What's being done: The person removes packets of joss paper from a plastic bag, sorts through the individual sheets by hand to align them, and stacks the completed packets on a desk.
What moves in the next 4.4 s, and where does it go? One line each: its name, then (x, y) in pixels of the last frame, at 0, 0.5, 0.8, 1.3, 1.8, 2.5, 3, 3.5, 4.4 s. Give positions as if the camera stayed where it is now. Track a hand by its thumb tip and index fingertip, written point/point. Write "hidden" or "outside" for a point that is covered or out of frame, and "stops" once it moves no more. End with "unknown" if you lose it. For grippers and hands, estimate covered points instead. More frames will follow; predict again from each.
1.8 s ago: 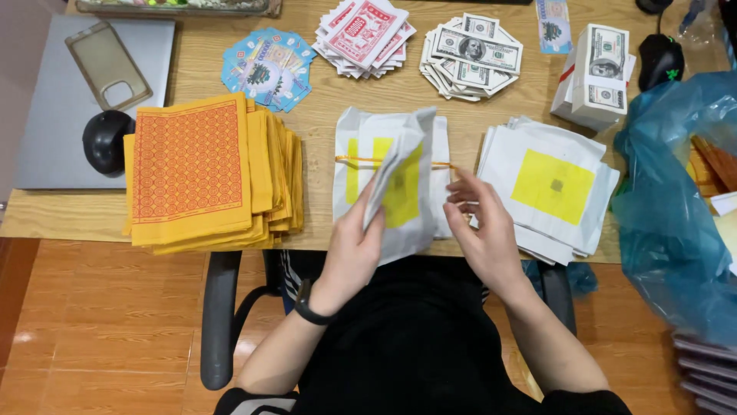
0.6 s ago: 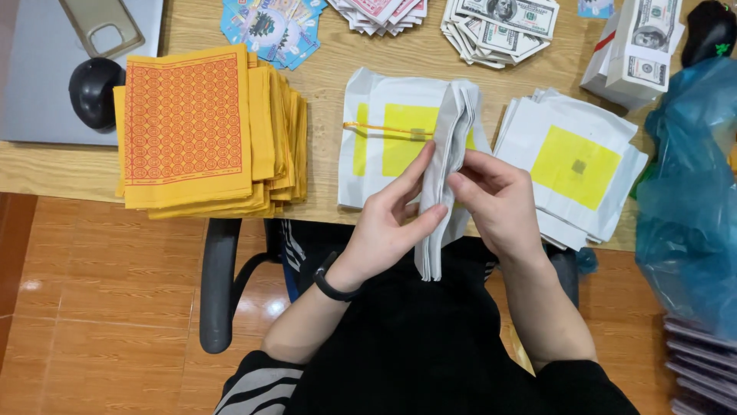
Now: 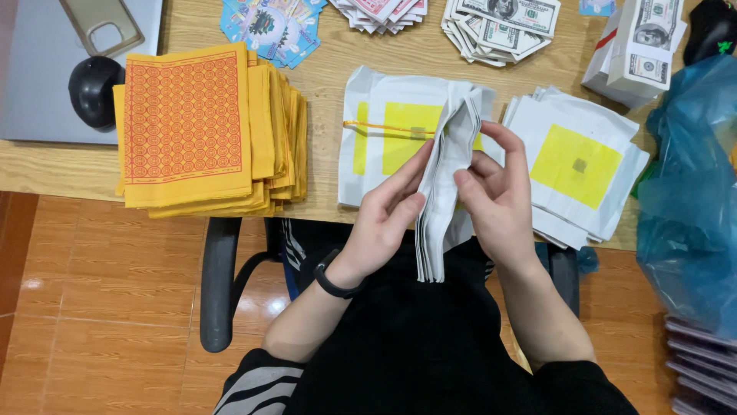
left hand: (426, 197)/(431, 146) (446, 208)/(430, 144) (448, 212)/(433, 144) (441, 208)/(427, 144) (438, 205)/(428, 145) (439, 207)/(427, 144) (424, 194)/(426, 143) (430, 198)/(422, 143) (424, 192)/(423, 140)
right hand: (456, 174)/(476, 130) (445, 185)/(469, 135) (447, 186)/(471, 137) (441, 187)/(464, 137) (439, 189)/(462, 137) (437, 191)/(459, 139) (436, 189)/(458, 137) (437, 191)/(456, 141) (431, 195)/(454, 140)

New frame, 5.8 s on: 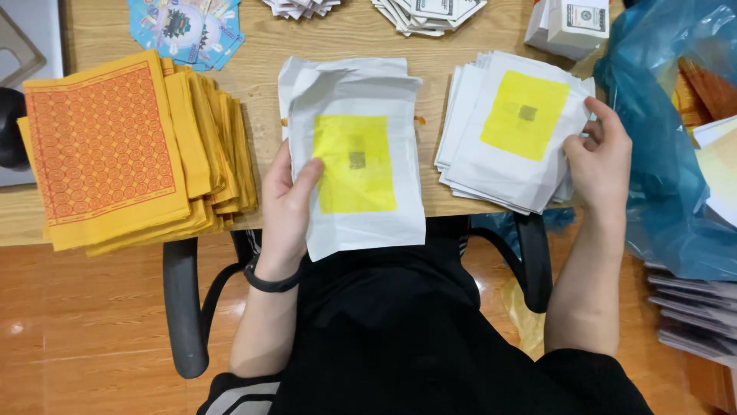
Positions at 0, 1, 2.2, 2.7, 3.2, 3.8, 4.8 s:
white joss paper packet with yellow square: (356, 164) (543, 154) (525, 130) stops
white joss paper packet with yellow square: (356, 123) (356, 123) (356, 123) (356, 123) (356, 123) (357, 121) (349, 178)
thin bunch of white and yellow joss sheets: (525, 115) (540, 75) hidden hidden hidden hidden hidden
left hand: (318, 159)/(318, 132) (471, 114)/(467, 117) (476, 103)/(474, 87) (340, 166)/(341, 142) (322, 171)/(296, 145) (342, 170)/(312, 131) (324, 183)/(322, 146)
right hand: (574, 138)/(586, 101) (607, 123)/(602, 129) (567, 114)/(568, 107) (461, 132)/(474, 95) (344, 188)/(340, 152) (372, 162)/(362, 138) (405, 188)/(398, 175)

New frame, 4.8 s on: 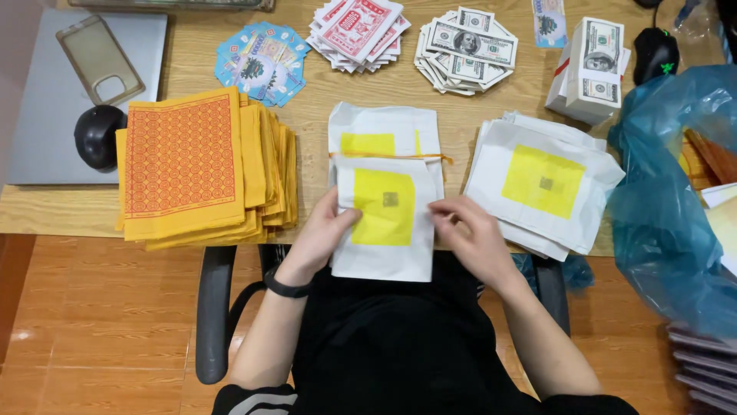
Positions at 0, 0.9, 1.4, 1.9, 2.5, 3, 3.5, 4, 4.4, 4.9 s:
white joss paper packet with yellow square: (383, 210) (435, 190) (429, 196) (429, 197) (430, 197) (429, 198) (425, 196) (398, 199) (461, 220) (565, 181)
thin bunch of white and yellow joss sheets: hidden hidden hidden hidden hidden hidden (446, 197) (560, 177) (558, 177) hidden
left hand: (362, 211)/(363, 179) (427, 227)/(414, 168) (422, 221)/(409, 162) (417, 223)/(409, 166) (419, 222)/(412, 166) (419, 222)/(412, 165) (405, 213)/(410, 176) (371, 189)/(375, 159) (443, 203)/(461, 177) (517, 138)/(507, 149)
right hand: (435, 222)/(429, 210) (430, 213)/(440, 179) (432, 205)/(440, 172) (434, 207)/(441, 177) (435, 208)/(443, 178) (435, 208)/(444, 180) (444, 211)/(456, 184) (602, 181)/(617, 158) (596, 184)/(611, 156) (624, 176)/(628, 177)

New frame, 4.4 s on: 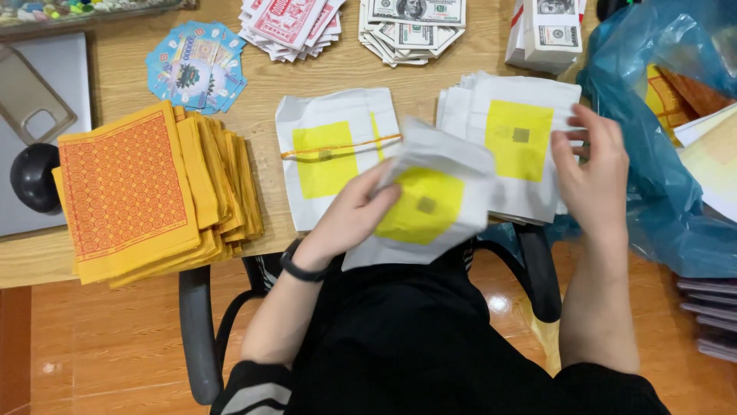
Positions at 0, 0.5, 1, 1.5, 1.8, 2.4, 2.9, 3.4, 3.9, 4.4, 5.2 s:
white joss paper packet with yellow square: (421, 204) (530, 141) (514, 132) stops
white joss paper packet with yellow square: (325, 159) (325, 159) (325, 159) (325, 159) (326, 160) (329, 165) (324, 185) (357, 256) (316, 192) (384, 154) (380, 196)
left hand: (397, 191)/(413, 159) (470, 105)/(461, 119) (452, 92)/(441, 81) (340, 180)/(338, 170) (354, 234)/(342, 182) (333, 185)/(333, 178) (282, 182)/(289, 206) (318, 243)/(336, 254) (288, 208)/(296, 203) (386, 224)/(372, 169) (375, 225)/(365, 177)
right hand: (557, 141)/(570, 108) (590, 125)/(595, 125) (543, 123)/(576, 93) (386, 184)/(373, 164) (395, 179)/(391, 153) (386, 148)/(359, 164) (358, 216)/(357, 234) (388, 289)/(397, 318) (416, 220)/(404, 211) (389, 214)/(392, 181) (389, 194)/(387, 179)

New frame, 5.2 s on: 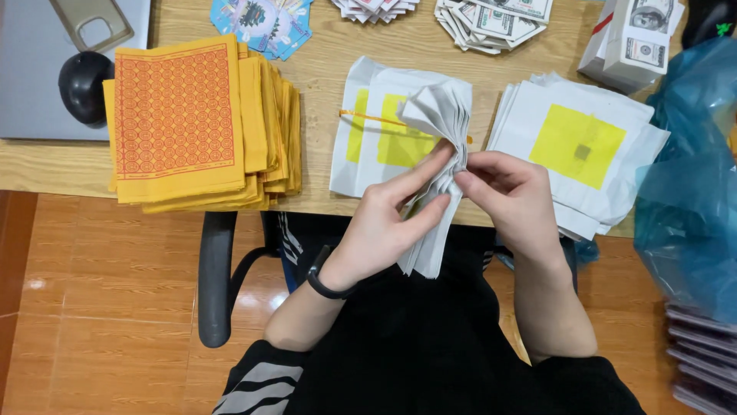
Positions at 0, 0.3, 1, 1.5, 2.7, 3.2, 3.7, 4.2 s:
white joss paper packet with yellow square: (441, 176) (442, 180) (444, 184) (445, 186) (405, 172) (501, 210) (599, 147) (603, 148)
thin bunch of white and yellow joss sheets: hidden hidden hidden hidden (568, 144) (585, 138) hidden hidden
left hand: (445, 203)/(448, 151) (445, 204)/(448, 154) (442, 203)/(450, 156) (444, 205)/(450, 156) (380, 161)/(370, 104) (486, 184)/(532, 136) (525, 97)/(540, 77) (484, 98)/(490, 87)
right hand: (457, 176)/(457, 160) (458, 178)/(457, 163) (460, 181)/(461, 165) (461, 180)/(460, 164) (635, 148)/(628, 157) (560, 203)/(569, 178) (651, 157)/(655, 158) (660, 150)/(656, 138)

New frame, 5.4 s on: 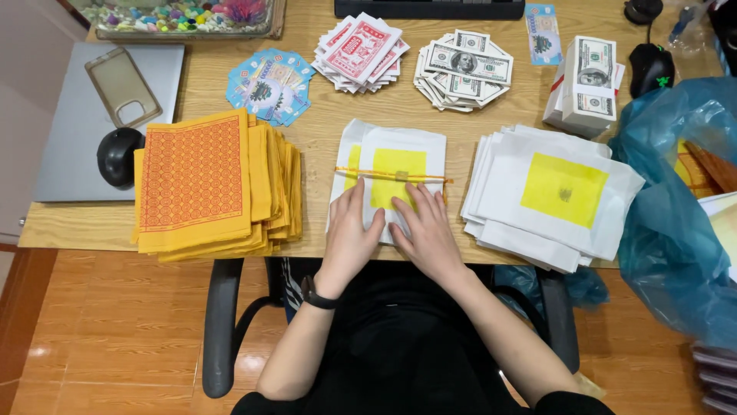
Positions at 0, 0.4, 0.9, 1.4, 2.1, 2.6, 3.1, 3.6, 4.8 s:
white joss paper packet with yellow square: (397, 180) (398, 179) (391, 187) (411, 248) (447, 203) (451, 198) (443, 200) (436, 198) (437, 196)
left hand: (381, 213)/(361, 181) (391, 208)/(366, 179) (366, 207)/(360, 181) (362, 195)/(364, 180) (419, 212)/(429, 176) (435, 217)/(437, 177) (430, 217)/(432, 179) (435, 211)/(433, 176) (443, 204)/(440, 158)
right hand: (391, 226)/(393, 201) (395, 222)/(398, 202) (442, 211)/(429, 236) (453, 246)/(439, 245) (430, 236)/(436, 202) (441, 213)/(462, 161) (444, 220)/(452, 175) (437, 216)/(445, 170) (438, 220)/(458, 157)

